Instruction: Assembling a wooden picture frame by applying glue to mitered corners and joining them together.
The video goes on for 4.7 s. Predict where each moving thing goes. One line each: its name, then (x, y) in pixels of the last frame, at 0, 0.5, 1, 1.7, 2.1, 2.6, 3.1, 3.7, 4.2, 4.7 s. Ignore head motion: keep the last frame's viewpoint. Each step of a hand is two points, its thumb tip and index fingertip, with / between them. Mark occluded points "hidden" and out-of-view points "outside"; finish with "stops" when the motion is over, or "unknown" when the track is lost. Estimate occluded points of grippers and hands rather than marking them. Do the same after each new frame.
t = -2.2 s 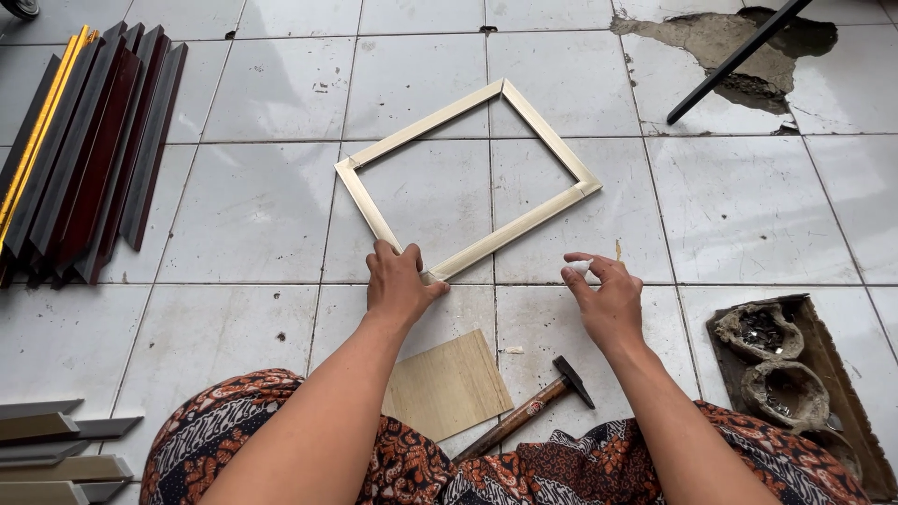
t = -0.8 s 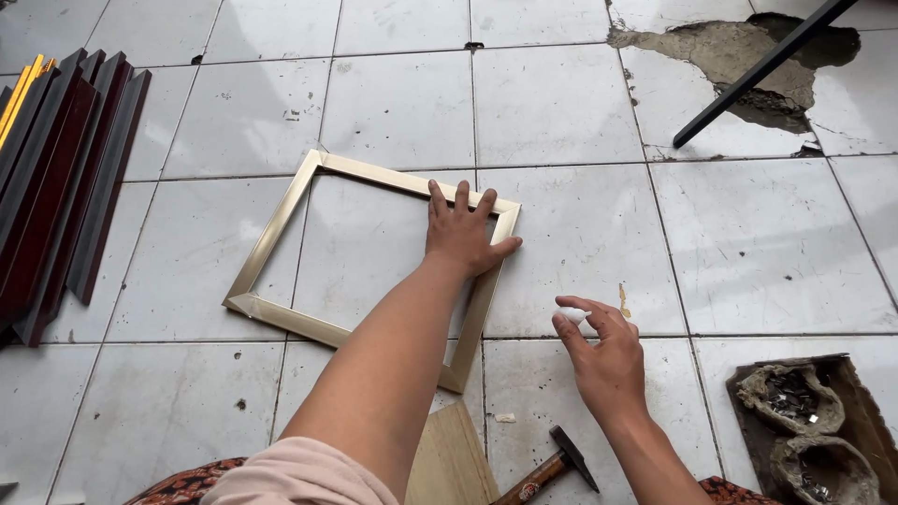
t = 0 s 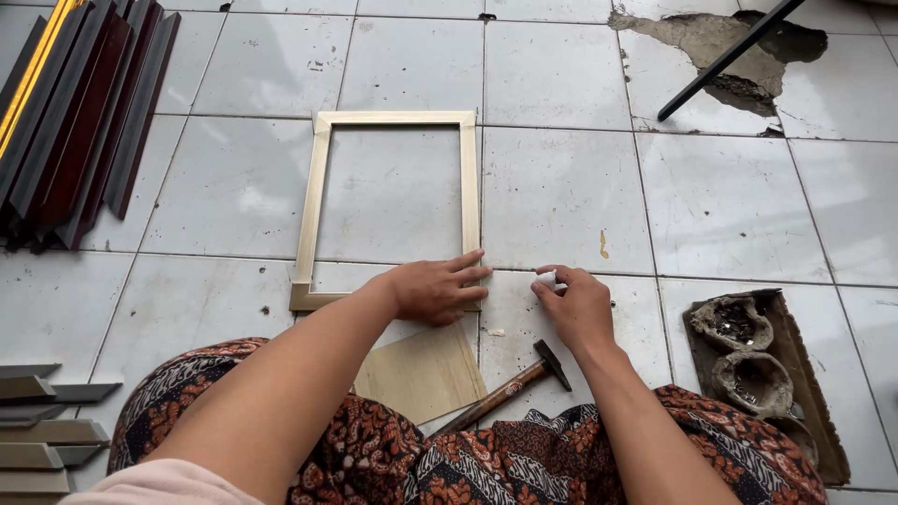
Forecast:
light wooden picture frame: (390, 208) (379, 234) (388, 218) (391, 207) stops
small white glue bottle: (547, 283) (560, 304) (555, 294) stops
left hand: (455, 312)/(480, 294) (455, 304)/(457, 309) (435, 320)/(439, 296) (446, 306)/(464, 285) (447, 306)/(474, 276) (463, 309)/(482, 284) (464, 308)/(482, 296) stops
right hand: (538, 287)/(540, 273) (559, 324)/(572, 296) (512, 343)/(517, 337) (485, 310)/(492, 303) (491, 303)/(498, 303) (497, 301)/(503, 290) (488, 305)/(505, 294) (486, 318)/(493, 304) (493, 313)/(496, 303) (507, 310)/(507, 294)

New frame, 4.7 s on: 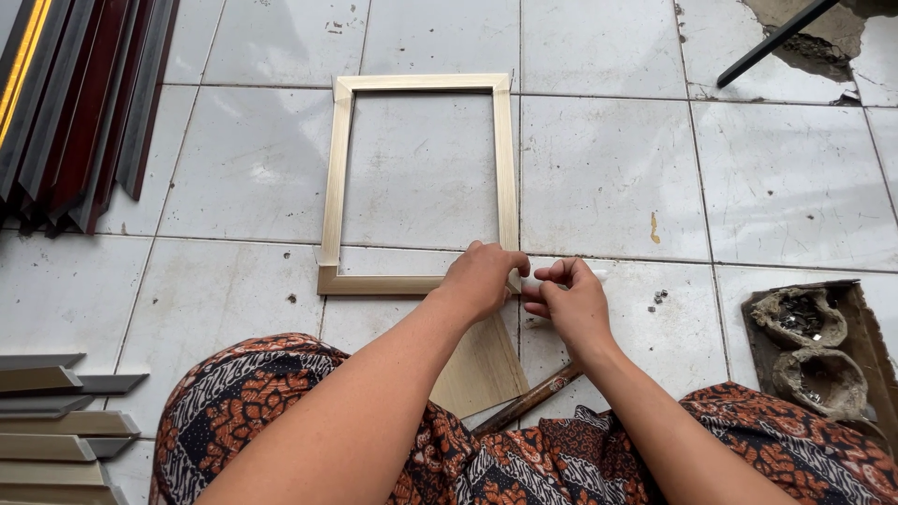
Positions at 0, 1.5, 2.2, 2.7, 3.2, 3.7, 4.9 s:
right hand: (549, 293)/(549, 276) (546, 293)/(542, 276) (546, 289)/(542, 275) (545, 287)/(544, 275) (540, 288)/(533, 278) (541, 286)/(536, 275) (524, 298)/(532, 281)

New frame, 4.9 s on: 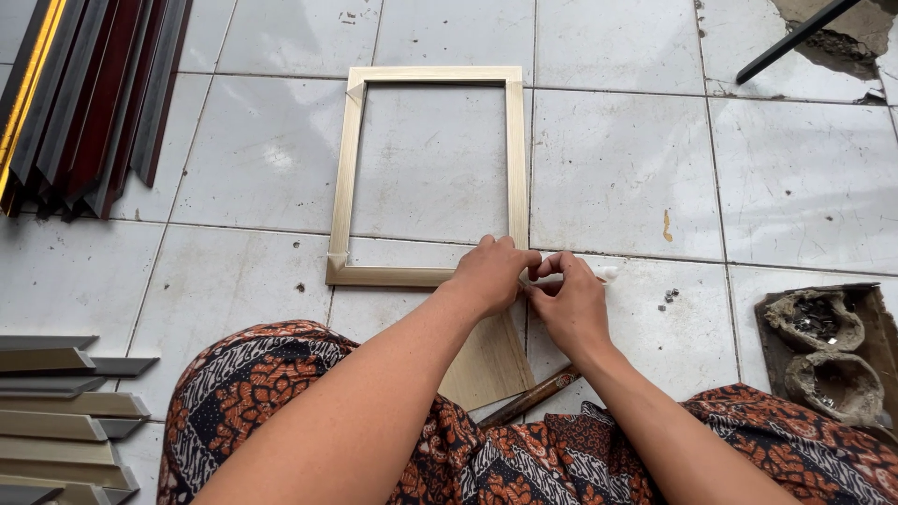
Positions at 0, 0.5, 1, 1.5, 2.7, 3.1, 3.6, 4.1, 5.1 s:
left hand: (515, 282)/(532, 268) (513, 279)/(529, 271) (517, 273)/(525, 278) (514, 251)/(517, 255) (514, 289)/(508, 268) (515, 286)/(508, 266) (512, 286)/(508, 260) (507, 284)/(528, 245) (511, 283)/(531, 257)
right hand: (533, 295)/(541, 278) (539, 288)/(547, 280) (540, 278)/(553, 273) (534, 284)/(538, 272) (545, 279)/(537, 285) (540, 280)/(535, 288) (533, 298)/(536, 300) (533, 301)/(539, 297) (528, 300)/(531, 286)

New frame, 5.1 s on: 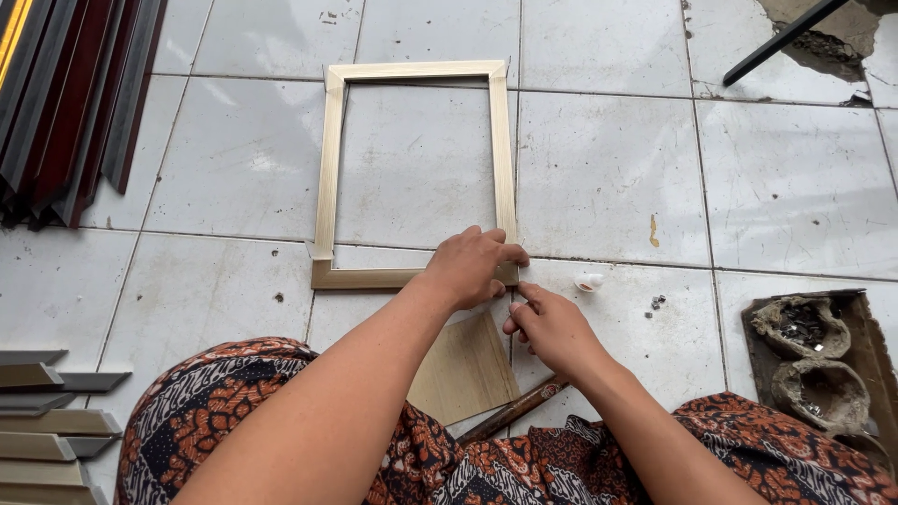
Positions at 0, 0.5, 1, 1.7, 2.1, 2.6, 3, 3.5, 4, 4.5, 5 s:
light wooden picture frame: (415, 174) (412, 175) (409, 177) (399, 186) stops
small white glue bottle: (589, 282) (589, 282) (589, 282) (595, 281) (566, 281) (548, 292) stops
left hand: (499, 287)/(519, 260) (502, 283)/(521, 258) (502, 280)/(521, 256) (504, 270)/(519, 249) stops
right hand: (515, 306)/(519, 290) (532, 297)/(526, 285) (525, 310)/(517, 308) (590, 293)/(598, 266) (561, 292)/(565, 274) (549, 309)/(560, 304) (547, 307)/(560, 306) (546, 305)/(559, 305) stops

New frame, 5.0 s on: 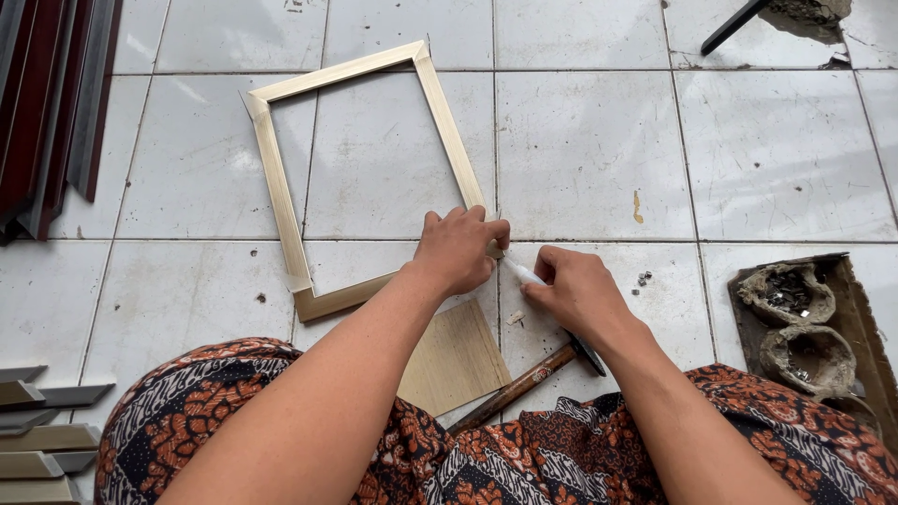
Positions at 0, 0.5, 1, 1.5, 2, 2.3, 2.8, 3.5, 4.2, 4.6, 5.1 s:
light wooden picture frame: (373, 177) (374, 176) (377, 187) (384, 194) (390, 192) (389, 181) (389, 180) (389, 178) stops
small white glue bottle: (523, 274) (564, 243) (570, 254) stops
left hand: (486, 255)/(495, 251) (485, 257)/(496, 251) (487, 260)/(498, 254) (489, 271)/(504, 263) (485, 280)/(505, 267) (488, 268)/(503, 261) (493, 254)/(506, 262) stops
right hand: (526, 287)/(544, 291) (560, 254)/(572, 240) (563, 266)/(571, 246) (537, 303)/(547, 292) (512, 285)/(515, 279) (527, 290)/(522, 282) (510, 287)/(525, 269) (514, 294)/(521, 300) stops

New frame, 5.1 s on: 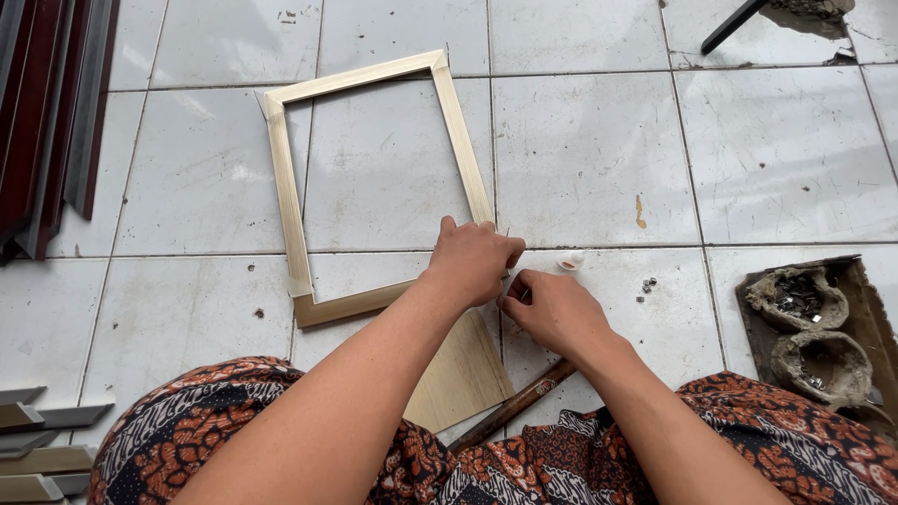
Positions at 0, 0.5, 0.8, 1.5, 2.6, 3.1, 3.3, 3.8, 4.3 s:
light wooden picture frame: (382, 185) (382, 185) (382, 186) (382, 188) (372, 201) (417, 205) (434, 215) (437, 183) (456, 156)
left hand: (490, 267)/(504, 269) (490, 267)/(504, 269) (488, 265)/(505, 269) (490, 265)/(505, 269) (402, 307)/(417, 273) (401, 289)/(430, 268) (387, 296)/(422, 274) (430, 250)/(411, 265) (449, 234)/(421, 216)
right hand: (511, 304)/(518, 307) (510, 305)/(518, 308) (511, 304)/(519, 309) (511, 305)/(520, 310) (517, 306)/(521, 308) (525, 309)/(511, 306) (569, 279)/(501, 298) (552, 237)/(491, 259) (529, 239)/(499, 246)

